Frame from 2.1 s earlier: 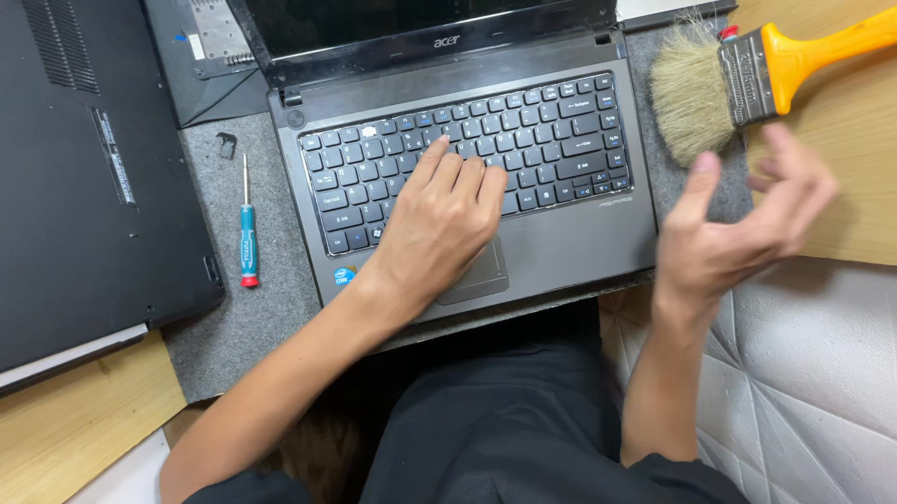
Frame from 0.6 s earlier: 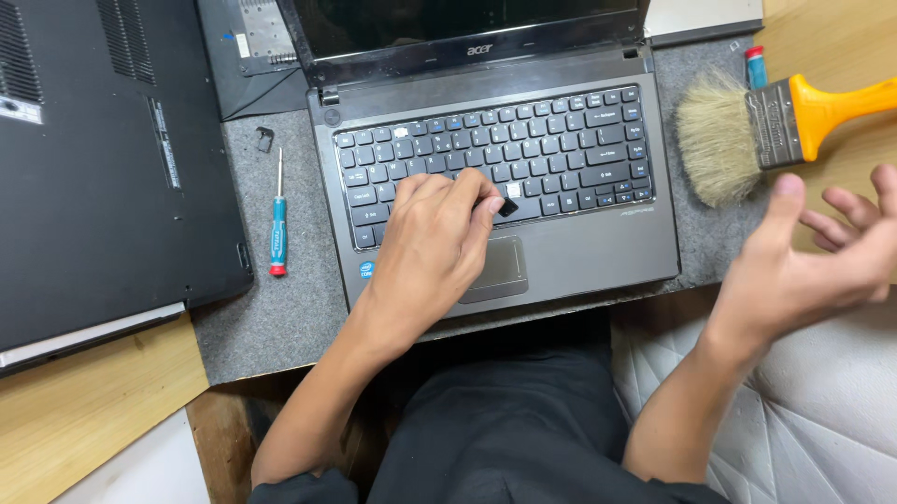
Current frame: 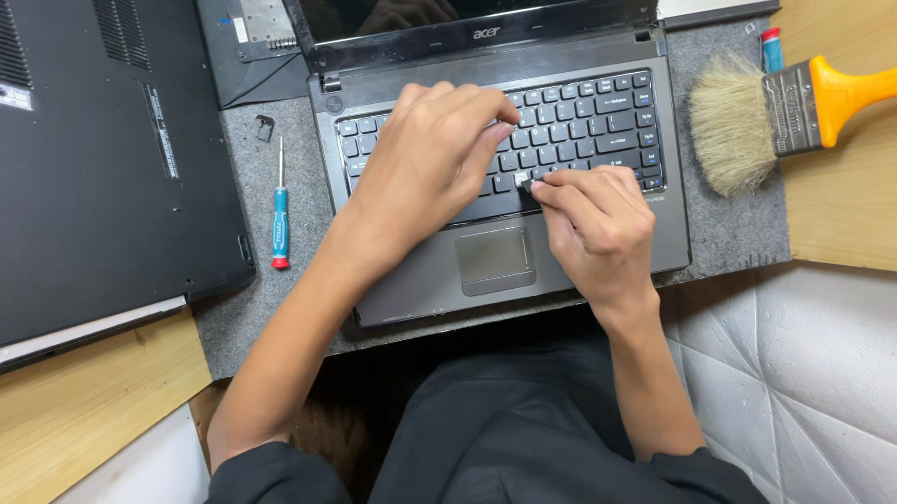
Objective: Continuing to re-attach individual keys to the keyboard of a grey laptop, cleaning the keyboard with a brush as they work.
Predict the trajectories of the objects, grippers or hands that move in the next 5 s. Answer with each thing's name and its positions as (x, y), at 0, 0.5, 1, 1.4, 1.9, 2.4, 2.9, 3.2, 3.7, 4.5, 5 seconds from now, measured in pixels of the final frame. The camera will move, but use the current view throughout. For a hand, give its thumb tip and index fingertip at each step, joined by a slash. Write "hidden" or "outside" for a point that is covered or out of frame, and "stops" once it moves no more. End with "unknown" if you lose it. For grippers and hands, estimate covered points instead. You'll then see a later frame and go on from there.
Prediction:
small black keycap: (530, 192) (541, 181) (523, 180) (518, 177) (516, 173) (513, 190) (518, 180) stops
left hand: (503, 126)/(504, 130) (512, 170)/(516, 155) (505, 157)/(515, 159) (506, 156)/(515, 159) (505, 158)/(515, 160) (510, 160)/(511, 162) (509, 160)/(505, 168) (497, 160)/(503, 160) (489, 151)/(494, 161) (510, 169)/(508, 155) (504, 171)/(508, 157)
right hand: (545, 179)/(537, 194) (549, 185)/(546, 176) (550, 180)/(522, 175) (523, 177)/(524, 176) (520, 182)/(525, 167) (527, 183)/(522, 187) (526, 175)/(531, 170) (531, 172)/(522, 180) (553, 181)/(519, 179) (548, 164)/(519, 176) (552, 168)/(524, 184)

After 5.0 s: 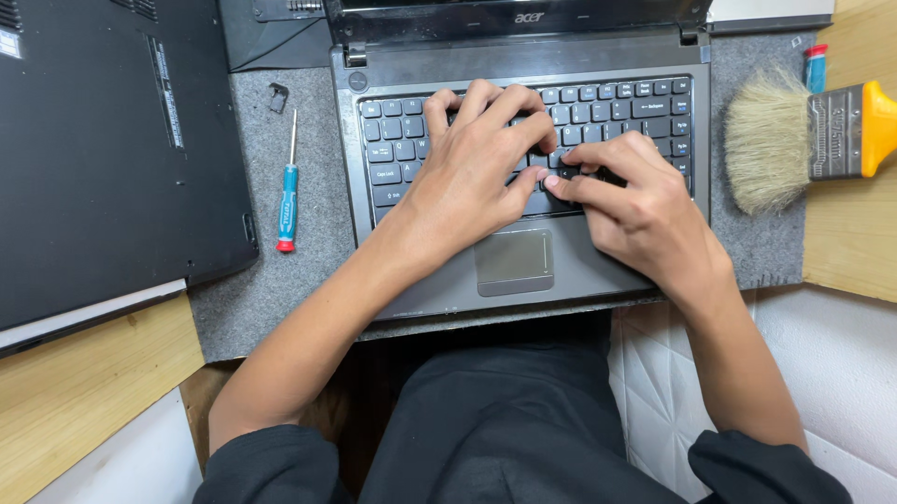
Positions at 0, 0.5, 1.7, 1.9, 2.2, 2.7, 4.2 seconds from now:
paintbrush with yellow handle: (852, 130) (852, 130) (852, 130) (860, 160) (687, 147) (720, 157) (667, 200)
left hand: (536, 172)/(543, 158) (547, 175)/(543, 156) (546, 165)/(544, 179) (535, 167)/(540, 178) (526, 189)/(523, 190) (532, 180)/(537, 174) (546, 184)/(547, 177)
right hand: (588, 174)/(556, 188) (583, 167)/(585, 154) (808, 144)/outside (806, 158)/outside (641, 170)/(692, 161) (663, 163)/(711, 178) (619, 183)/(663, 184)

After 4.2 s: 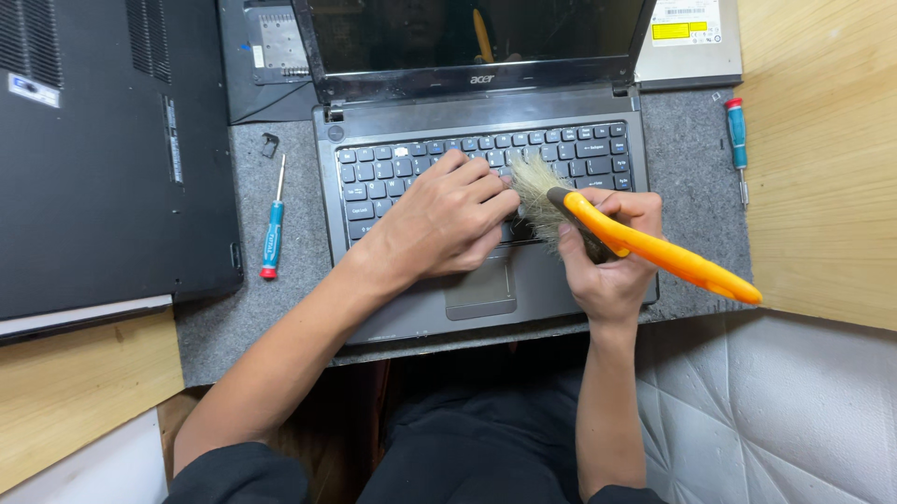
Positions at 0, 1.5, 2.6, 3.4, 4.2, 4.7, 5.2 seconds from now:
paintbrush with yellow handle: (596, 224) (676, 168) (764, 133) (772, 141) stops
small black keycap: hidden (314, 46) hidden (527, 191) (532, 194) (521, 210) (522, 209)
left hand: (497, 215)/(498, 209) (319, 59)/(320, 71) (481, 150)/(475, 155) (517, 191)/(518, 191) (521, 183)/(516, 196) (502, 180)/(502, 187) (505, 188)/(504, 192)
right hand: (561, 212)/(597, 211) (660, 183)/(666, 195) (728, 154)/(766, 156) (538, 190)/(529, 193) (537, 197)/(536, 208) (528, 210)/(523, 214) (533, 218)/(524, 214)

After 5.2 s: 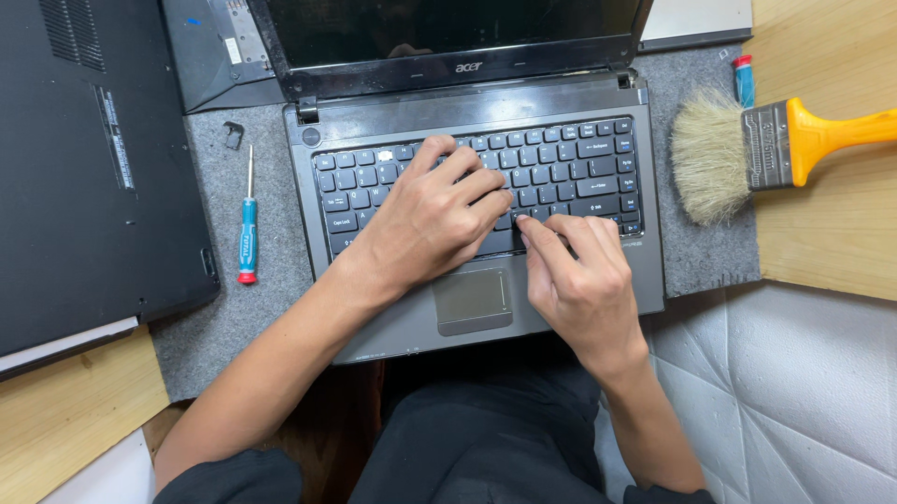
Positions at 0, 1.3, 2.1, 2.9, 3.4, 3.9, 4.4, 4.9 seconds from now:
paintbrush with yellow handle: (790, 143) (790, 143) (790, 143) (790, 143) (790, 143) (684, 173) (618, 213) (780, 148)
small black keycap: (520, 220) (518, 218) (524, 216) (543, 211) hidden hidden hidden hidden
left hand: (501, 197)/(501, 201) (500, 224)/(496, 222) (505, 237)/(496, 226) (535, 225)/(536, 197) (512, 200)/(501, 210) (502, 195)/(491, 207) (501, 200)/(499, 199) (510, 202)/(495, 210)
right hand: (532, 229)/(523, 226) (524, 247)/(519, 226) (542, 220)/(546, 206) (554, 210)/(553, 212) (752, 150)/outside (660, 172)/(703, 191) (579, 228)/(637, 209) (727, 173)/(816, 164)

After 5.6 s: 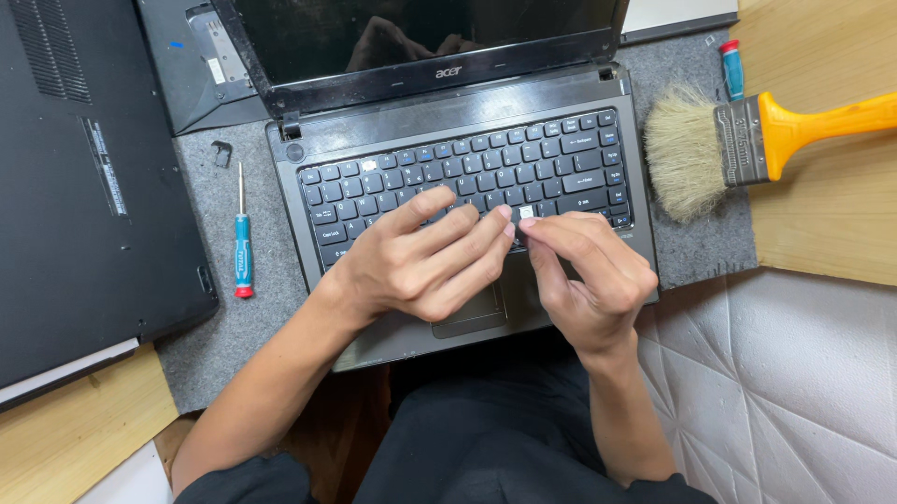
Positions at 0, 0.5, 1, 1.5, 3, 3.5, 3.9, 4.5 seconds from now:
left hand: (507, 246)/(511, 237) (517, 239)/(505, 235) (511, 229)/(516, 227) (491, 208)/(488, 219) (492, 218)/(496, 224) (484, 220)/(500, 218) stops
right hand: (532, 220)/(527, 232) (537, 216)/(526, 235) (535, 220)/(527, 230) (535, 209)/(529, 213) (526, 221)/(530, 222) (530, 217)/(538, 226) (522, 225)/(532, 230) (539, 219)/(530, 218)

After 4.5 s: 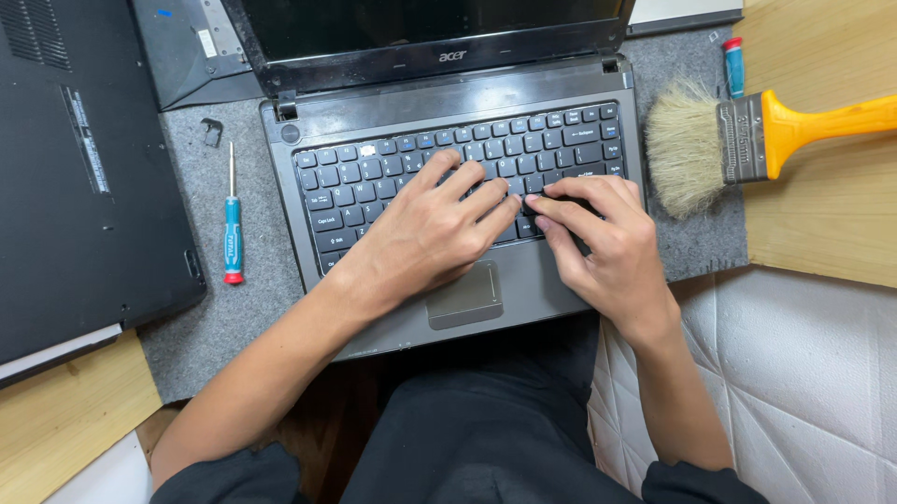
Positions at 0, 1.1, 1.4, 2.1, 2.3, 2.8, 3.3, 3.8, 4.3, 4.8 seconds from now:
small black keycap: (527, 204) (528, 204) (529, 204) (524, 206) (529, 203) (532, 193) (521, 217) (522, 220) (520, 224) (512, 214)
left hand: (492, 207)/(505, 206) (492, 207)/(512, 204) (493, 207)/(511, 206) (489, 211)/(508, 208) (493, 216)/(506, 210) (492, 205)/(517, 194) (507, 215)/(504, 223) (512, 224)/(531, 202) (511, 221)/(532, 217) (507, 209)/(512, 219)
right hand: (542, 211)/(533, 209) (548, 221)/(557, 196) (541, 222)/(539, 204) (536, 212)/(532, 214) (537, 208)/(533, 209) (555, 185)/(552, 195) (539, 210)/(529, 198) (532, 213)/(528, 226) (511, 227)/(540, 215) (512, 215)/(519, 208)

